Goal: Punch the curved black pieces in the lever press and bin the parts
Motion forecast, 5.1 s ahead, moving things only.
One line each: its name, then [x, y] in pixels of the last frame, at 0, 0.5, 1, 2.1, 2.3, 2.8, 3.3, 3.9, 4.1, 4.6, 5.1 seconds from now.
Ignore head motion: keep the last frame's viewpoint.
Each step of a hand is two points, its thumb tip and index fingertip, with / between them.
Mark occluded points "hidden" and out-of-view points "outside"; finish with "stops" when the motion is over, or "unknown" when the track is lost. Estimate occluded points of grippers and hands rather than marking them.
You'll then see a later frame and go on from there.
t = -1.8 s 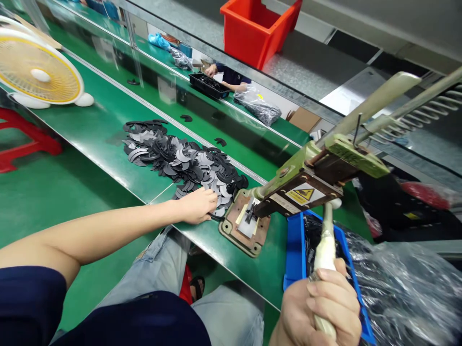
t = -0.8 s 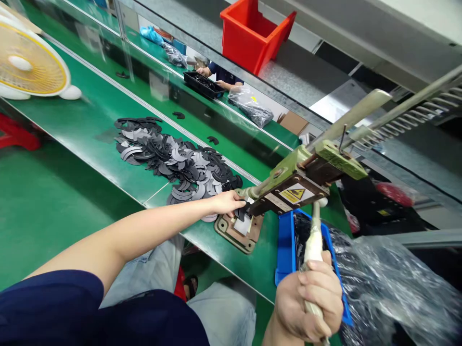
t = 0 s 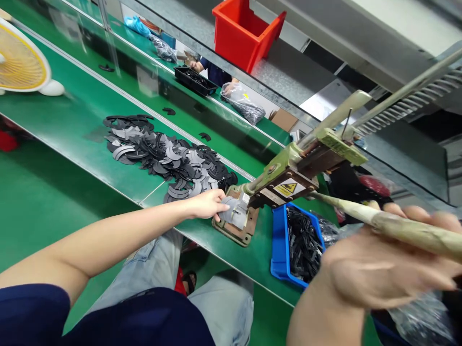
press lever with taped handle: [365, 213] [352, 209] stops
black strip fitted with curved pieces: [234, 210] [221, 235] [223, 250] [214, 250] [216, 249] [218, 249] [219, 255] [214, 255] [216, 257] [225, 252] [219, 255]
left hand: [235, 209]/[226, 205] [221, 240]/[216, 234] [222, 253]/[223, 249] [218, 262]/[220, 244] [219, 262]/[221, 243] [225, 256]/[220, 246] [224, 250]/[216, 248] [226, 256]/[220, 256] [227, 256]/[219, 257] [220, 238]/[216, 236] [196, 208]/[191, 213]
right hand: [442, 272]/[432, 227] [233, 244]/[231, 239] [230, 256]/[224, 259] [226, 255]/[219, 252] [227, 254]/[219, 250] [228, 257]/[223, 257] [231, 258]/[226, 256] [221, 262]/[221, 256] [222, 262]/[221, 259] [232, 259]/[232, 254] [232, 259]/[230, 250]

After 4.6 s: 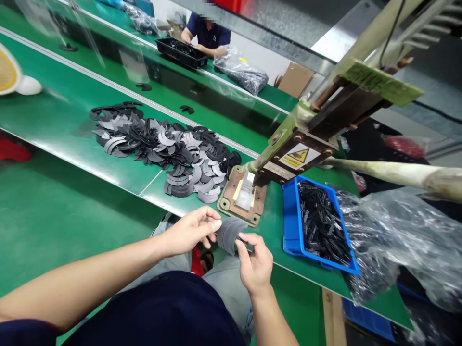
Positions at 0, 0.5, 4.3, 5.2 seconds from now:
black plastic strip: hidden hidden [303, 245] [228, 230]
left hand: [224, 222]/[220, 219] [194, 193]/[191, 198] [149, 154]/[154, 169] [226, 224]/[223, 231]
right hand: [240, 241]/[240, 236] [240, 242]/[237, 233] [305, 243]/[313, 238] [234, 237]/[232, 229]

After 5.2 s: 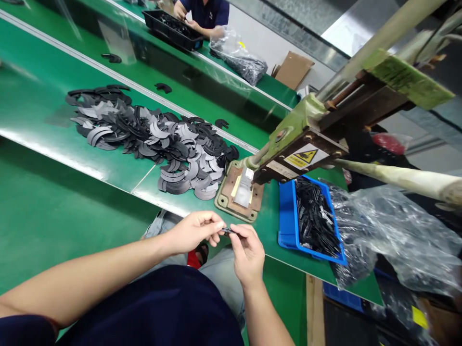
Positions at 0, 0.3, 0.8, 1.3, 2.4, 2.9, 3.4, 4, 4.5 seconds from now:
press lever with taped handle: [404, 178] [404, 178] [404, 178] [404, 178] [325, 209] [320, 209] [315, 209] stops
black plastic strip: [227, 231] [224, 233] [225, 235] [225, 243] [252, 185] stops
curved black piece: hidden hidden hidden hidden hidden hidden [209, 190] [225, 179] [245, 177]
left hand: [226, 224]/[222, 230] [222, 230]/[221, 234] [221, 233]/[221, 237] [221, 248]/[220, 238] [242, 185]/[246, 187] [204, 200]/[202, 193] [204, 194]/[205, 194] [225, 183]/[218, 184] [244, 183]/[236, 182]
right hand: [232, 236]/[231, 227] [230, 239]/[228, 231] [229, 241]/[227, 233] [226, 247]/[223, 235] [332, 262]/[330, 273] unknown

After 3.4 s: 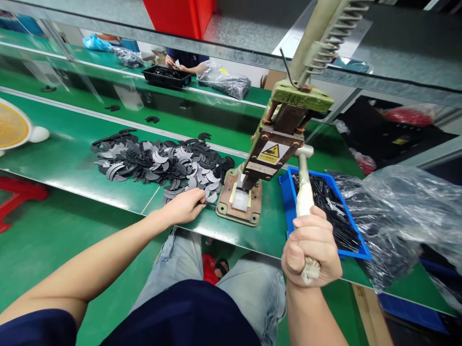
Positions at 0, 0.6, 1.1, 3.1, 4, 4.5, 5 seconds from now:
curved black piece: [204, 200] [216, 187] [236, 182] [232, 187] [232, 187] hidden hidden
curved black piece: hidden hidden hidden hidden [193, 202] [232, 176] [240, 180]
left hand: [202, 205]/[203, 205] [219, 191]/[214, 193] [238, 188]/[231, 189] [206, 182]/[203, 181] [199, 204]/[201, 203] [237, 183]/[232, 184] [243, 189]/[240, 185]

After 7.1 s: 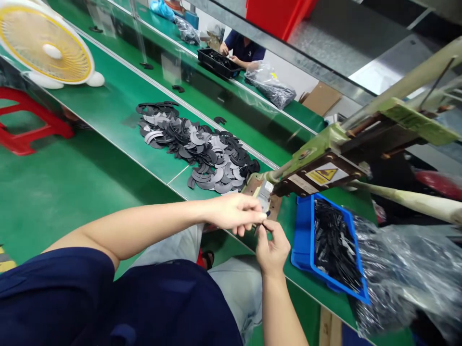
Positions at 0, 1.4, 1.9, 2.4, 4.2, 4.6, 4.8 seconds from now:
black plastic strip: [260, 223] [266, 230] [268, 236] [265, 233] hidden hidden hidden
curved black piece: hidden [273, 235] [275, 243] [259, 225] hidden hidden hidden
left hand: [264, 216]/[253, 216] [270, 224]/[258, 224] [274, 227]/[258, 227] [267, 238]/[260, 229] [235, 215]/[231, 217] [234, 218]/[229, 220] [233, 221]/[228, 222]
right hand: [258, 229]/[258, 226] [259, 229]/[259, 227] [261, 232]/[260, 231] [266, 240]/[263, 232] unknown

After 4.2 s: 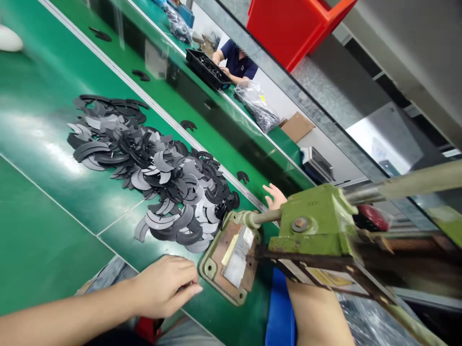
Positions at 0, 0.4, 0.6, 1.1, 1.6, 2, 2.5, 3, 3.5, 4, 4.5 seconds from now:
press lever with taped handle: [426, 341] [426, 341] [426, 341] [426, 341] [426, 341] [426, 341] [426, 341] [426, 341] outside outside outside
black plastic strip: hidden hidden hidden [323, 310] [356, 341] outside outside [230, 320] [247, 267] [243, 257] [249, 264]
left hand: [196, 287]/[191, 289] [193, 292]/[188, 292] [193, 295]/[186, 292] [192, 298]/[186, 290] [195, 300]/[189, 292] outside outside [223, 314]/[220, 292] [236, 253]/[236, 253] [234, 239]/[235, 237] [237, 212]/[240, 194]

